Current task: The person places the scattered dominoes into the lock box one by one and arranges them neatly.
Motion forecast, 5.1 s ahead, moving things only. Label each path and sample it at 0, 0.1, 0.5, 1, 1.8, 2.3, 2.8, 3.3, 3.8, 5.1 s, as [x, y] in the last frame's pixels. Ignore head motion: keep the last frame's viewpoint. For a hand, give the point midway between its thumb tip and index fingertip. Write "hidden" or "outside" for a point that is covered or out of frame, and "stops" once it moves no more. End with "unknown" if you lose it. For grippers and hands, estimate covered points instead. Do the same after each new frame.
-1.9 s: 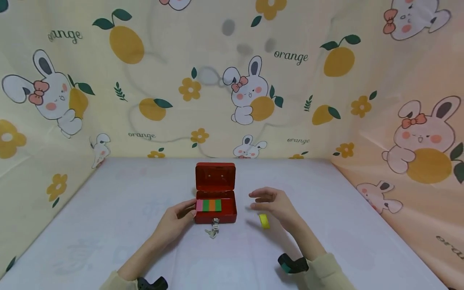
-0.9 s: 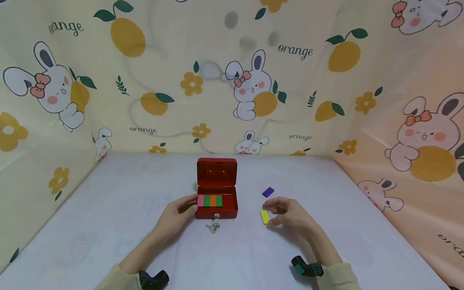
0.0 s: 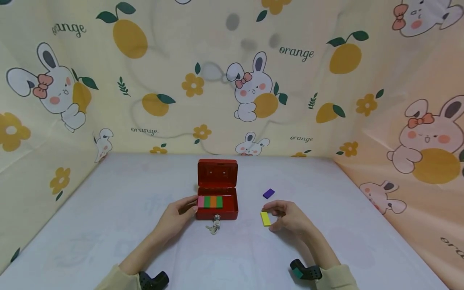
yellow domino: [265, 218] [265, 218] [265, 218] [265, 218] [265, 217] [265, 215] [262, 205] [250, 199] [240, 196] [228, 198]
right hand: [270, 217] [270, 217] [270, 218] [270, 217] [269, 215] [269, 213] [265, 204] [254, 199] [244, 196] [233, 198]

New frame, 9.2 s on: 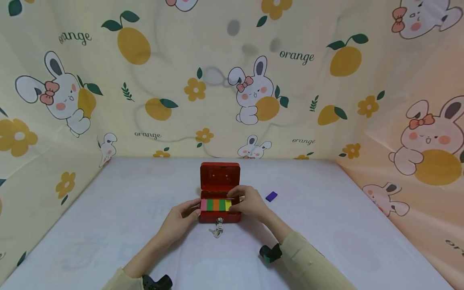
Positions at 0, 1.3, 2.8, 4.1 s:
right hand: [233, 201] [252, 190] [278, 194] [272, 197]

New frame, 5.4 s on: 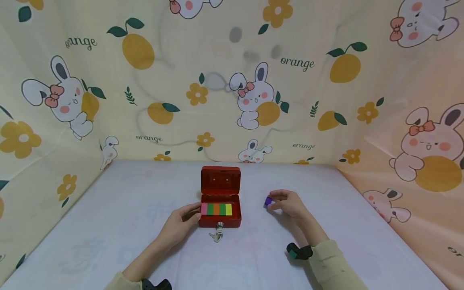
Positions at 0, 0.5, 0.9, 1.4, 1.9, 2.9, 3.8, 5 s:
purple domino: [268, 201] [269, 202] [265, 202] [262, 203] [248, 203] [233, 208] stops
right hand: [273, 199] [273, 200] [269, 201] [266, 201] [252, 201] [237, 205] [235, 207] unknown

